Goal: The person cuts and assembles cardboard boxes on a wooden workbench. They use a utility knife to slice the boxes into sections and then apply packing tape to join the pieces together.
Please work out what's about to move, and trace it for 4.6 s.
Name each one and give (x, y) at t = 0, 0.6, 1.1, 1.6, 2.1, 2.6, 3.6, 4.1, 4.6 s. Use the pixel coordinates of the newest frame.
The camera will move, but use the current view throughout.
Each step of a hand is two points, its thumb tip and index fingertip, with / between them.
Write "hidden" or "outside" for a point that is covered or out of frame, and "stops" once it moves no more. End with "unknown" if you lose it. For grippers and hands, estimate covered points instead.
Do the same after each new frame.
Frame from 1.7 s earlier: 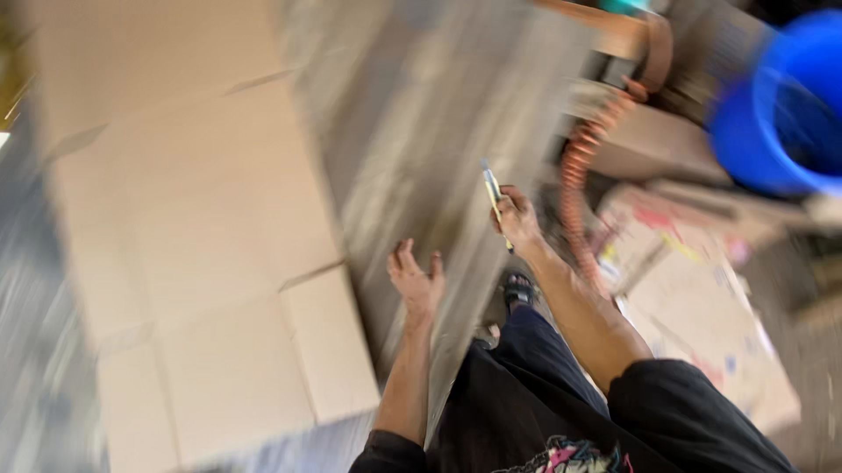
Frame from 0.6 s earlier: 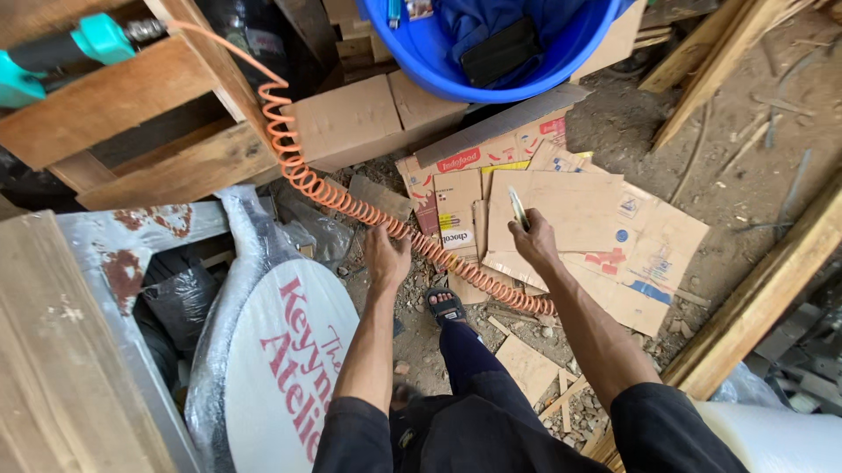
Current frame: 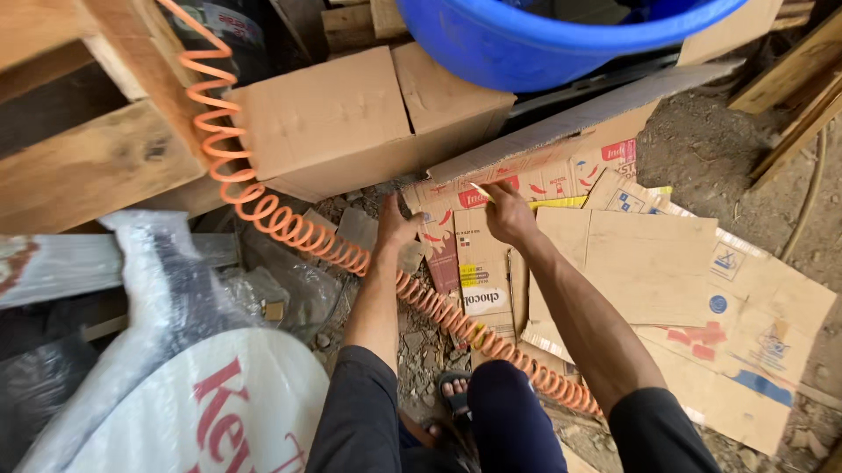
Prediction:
yellow utility knife: (484, 193) (463, 208) (494, 184) (578, 202) (472, 145) hidden hidden hidden hidden
flattened red Indofood cardboard box: (520, 191) (505, 204) (500, 218) (505, 261) (285, 263) hidden hidden hidden hidden
left hand: (424, 219)/(402, 196) (416, 223)/(415, 222) (398, 190)/(374, 182) (372, 231)/(362, 231) (123, 191)/(130, 190) unknown
right hand: (491, 205)/(479, 187) (462, 212)/(460, 202) (481, 193)/(498, 183) (519, 211)/(583, 179) (457, 169)/(520, 169) unknown

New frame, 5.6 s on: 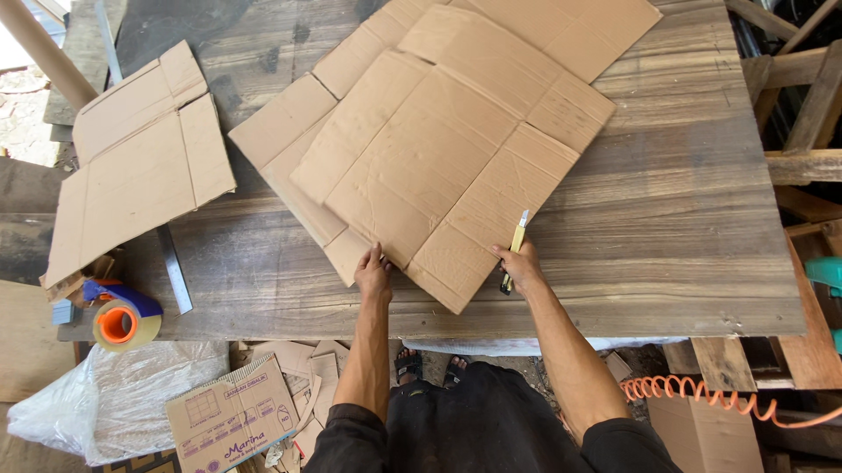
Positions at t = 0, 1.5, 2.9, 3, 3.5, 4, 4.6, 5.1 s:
yellow utility knife: (517, 243) (555, 240) (506, 258) (500, 258) (407, 243) (526, 239) (726, 232) (829, 256)
flattened red Indofood cardboard box: (454, 151) (431, 191) (435, 178) (429, 177) (364, 157) (547, 91) (693, 119) (812, 134)
flattened Malkist Chocolate cardboard box: (368, 92) (368, 92) (369, 162) (362, 160) (289, 166) (356, 73) (402, 128) (449, 183)
left hand: (380, 242)/(378, 248) (360, 288)/(358, 288) (456, 305)/(439, 299) (448, 304)/(436, 305) (357, 302)/(322, 287) (429, 251)/(353, 221) (383, 255)/(383, 231) (417, 286)/(422, 269)
right hand: (493, 246)/(506, 235) (519, 244)/(528, 237) (496, 272)/(492, 234) (499, 267)/(480, 231) (403, 252)/(404, 226) (490, 150)/(486, 160) (708, 203)/(703, 210) (791, 207)/(796, 221)

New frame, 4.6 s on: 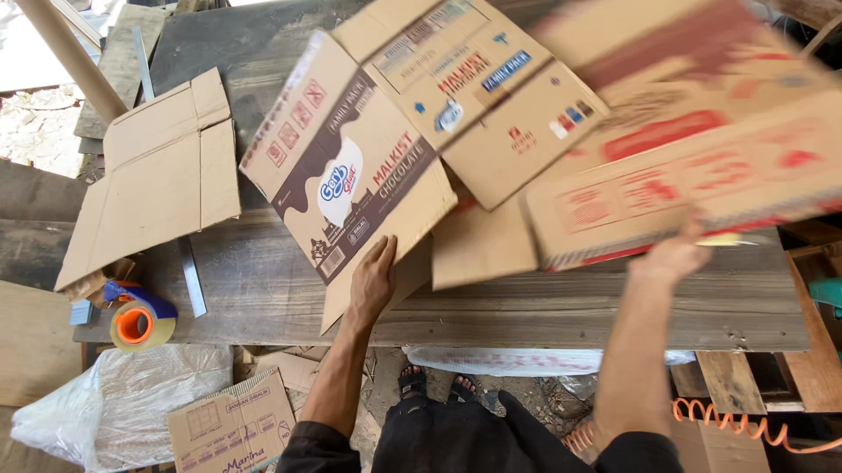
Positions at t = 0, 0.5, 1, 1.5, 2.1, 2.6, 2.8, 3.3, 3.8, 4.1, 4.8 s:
yellow utility knife: (717, 240) (805, 254) (486, 253) (460, 262) (499, 171) (513, 147) (482, 150) (467, 182) (467, 174) (455, 188) (419, 196)
flattened red Indofood cardboard box: (684, 138) (785, 149) (505, 168) (479, 173) (450, 81) (354, 99) (344, 129) (358, 104) (379, 74) (518, 77) (518, 77)
flattened Malkist Chocolate cardboard box: (414, 145) (457, 197) (468, 272) (479, 254) (479, 254) (479, 254) (479, 254) (479, 254) (479, 254) (479, 254) (473, 233)
left hand: (395, 259)/(396, 237) (426, 291)/(431, 275) (432, 339)/(435, 308) (411, 268)/(397, 253) (307, 119)/(305, 117) (273, 123)/(271, 136) (260, 152)/(256, 167) (291, 141)/(273, 131) (323, 120)/(305, 94) (311, 166)/(300, 179) (318, 226)/(316, 237)
right hand: (698, 213)/(695, 220) (769, 210)/(775, 224) (486, 244)/(480, 245) (455, 255)/(449, 252) (473, 153)/(489, 136) (508, 131)/(520, 123) (473, 134)/(476, 131) (462, 182)/(473, 183) (458, 168)/(465, 169) (446, 184)/(458, 186) (404, 192)/(418, 194)

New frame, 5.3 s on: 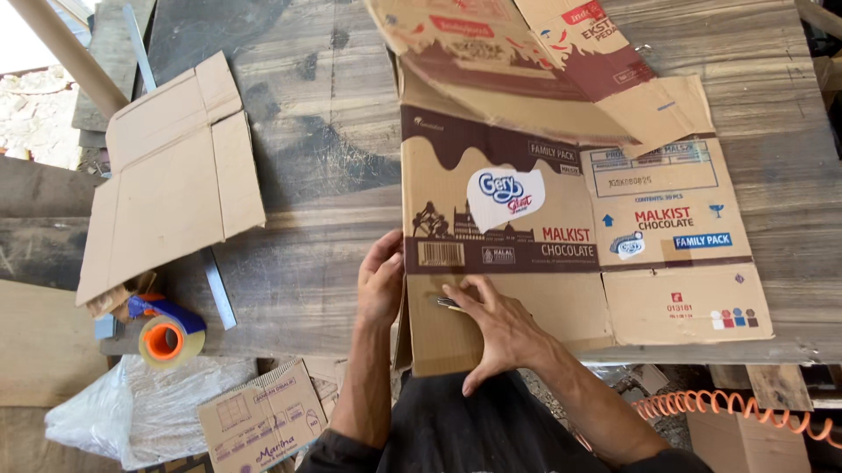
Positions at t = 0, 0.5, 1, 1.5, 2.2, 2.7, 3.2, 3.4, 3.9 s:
yellow utility knife: (450, 304) (534, 324) (583, 318) (579, 317) (568, 302) (572, 323) (488, 315) (430, 287) (549, 196)
flattened Malkist Chocolate cardboard box: (566, 223) (610, 198) (566, 194) (529, 189) (500, 202) (496, 224) (469, 196) (436, 176) (420, 111)
left hand: (400, 260)/(401, 233) (493, 336)/(488, 316) (391, 324)/(401, 312) (403, 319)/(415, 322) (303, 339)/(318, 317) (388, 345)/(393, 321) (239, 243)/(213, 239) (227, 179)/(200, 188) (422, 193)/(414, 156)
right hand: (461, 384)/(446, 283) (521, 337)/(528, 309) (586, 315)/(582, 310) (573, 309)/(567, 303) (576, 311)/(569, 302) (588, 335)/(574, 317) (489, 313)/(485, 303) (436, 302)/(435, 279) (541, 201)/(544, 203)

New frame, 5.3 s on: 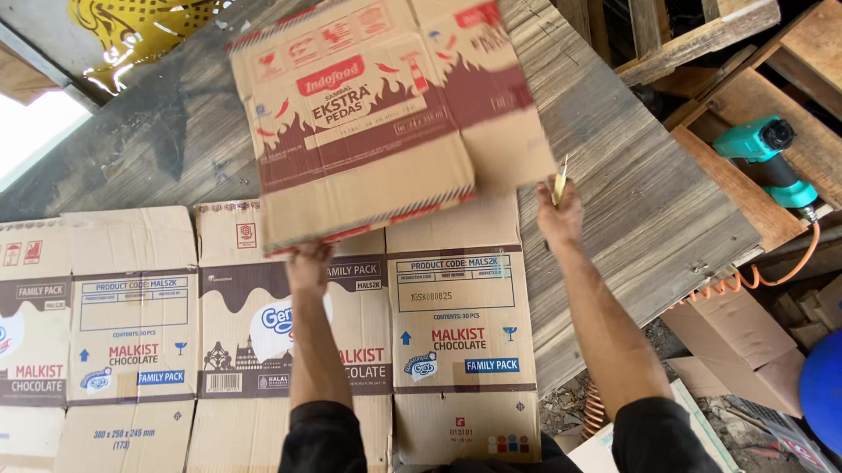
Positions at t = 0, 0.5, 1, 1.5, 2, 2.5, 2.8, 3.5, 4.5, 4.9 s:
yellow utility knife: (559, 187) (515, 207) (503, 205) (488, 187) (478, 183) (478, 178) (470, 190) (517, 289) (546, 316) (555, 268)
flattened red Indofood cardboard box: (382, 118) (386, 104) (374, 106) (341, 116) (325, 118) (323, 115) (310, 126) (441, 154) (523, 142) (535, 133)
flattened Malkist Chocolate cardboard box: (210, 335) (210, 335) (210, 335) (196, 347) (185, 347) (172, 346) (160, 376) (231, 261) (272, 264) (241, 254)
left hand: (329, 240)/(323, 239) (418, 216)/(369, 213) (445, 248)/(398, 224) (449, 269)/(402, 234) (443, 244)/(385, 232) (423, 239)/(376, 239) (433, 255)/(377, 255) (460, 302)/(416, 260) (520, 291)/(454, 271) (505, 281)/(434, 247)
right hand: (536, 189)/(543, 187) (493, 210)/(514, 186) (488, 217)/(517, 194) (475, 209)/(485, 181) (479, 199)/(480, 184) (478, 200)/(480, 185) (470, 208)/(473, 194) (508, 303)/(516, 294) (537, 324)/(541, 325) (561, 276)/(549, 256)

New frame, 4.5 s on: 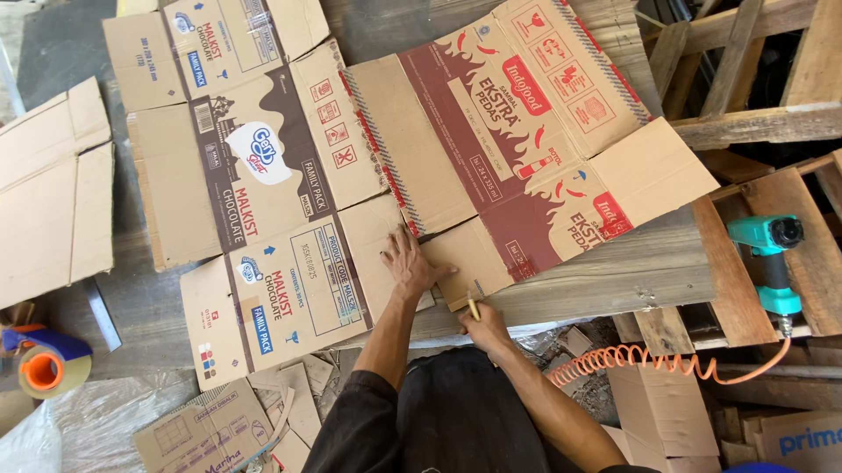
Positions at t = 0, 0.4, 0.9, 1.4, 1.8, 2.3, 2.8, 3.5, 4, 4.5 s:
yellow utility knife: (474, 310) (497, 266) (485, 257) (488, 239) (480, 224) (491, 247) (495, 255) (481, 256) stops
flattened red Indofood cardboard box: (520, 151) (529, 144) (528, 147) (525, 133) (507, 121) (514, 136) (516, 140) (528, 149) stops
flattened Malkist Chocolate cardboard box: (243, 118) (226, 100) (197, 87) (238, 119) (254, 156) (271, 186) stops
left hand: (456, 270)/(408, 230) (447, 258)/(402, 204) (442, 258)/(410, 208) (443, 249)/(398, 221) (429, 250)/(381, 239) (434, 269)/(384, 240) (437, 278)/(388, 242) (439, 291)/(405, 271) (442, 303)/(407, 277) (440, 308)/(407, 278)
right hand: (462, 313)/(466, 316) (498, 275)/(498, 255) (488, 270)/(492, 248) (481, 255)/(493, 235) (464, 239)/(475, 207) (474, 264)/(483, 227) (480, 278)/(489, 236) (470, 285)/(479, 237) (470, 291)/(479, 244) (469, 292)/(479, 245)

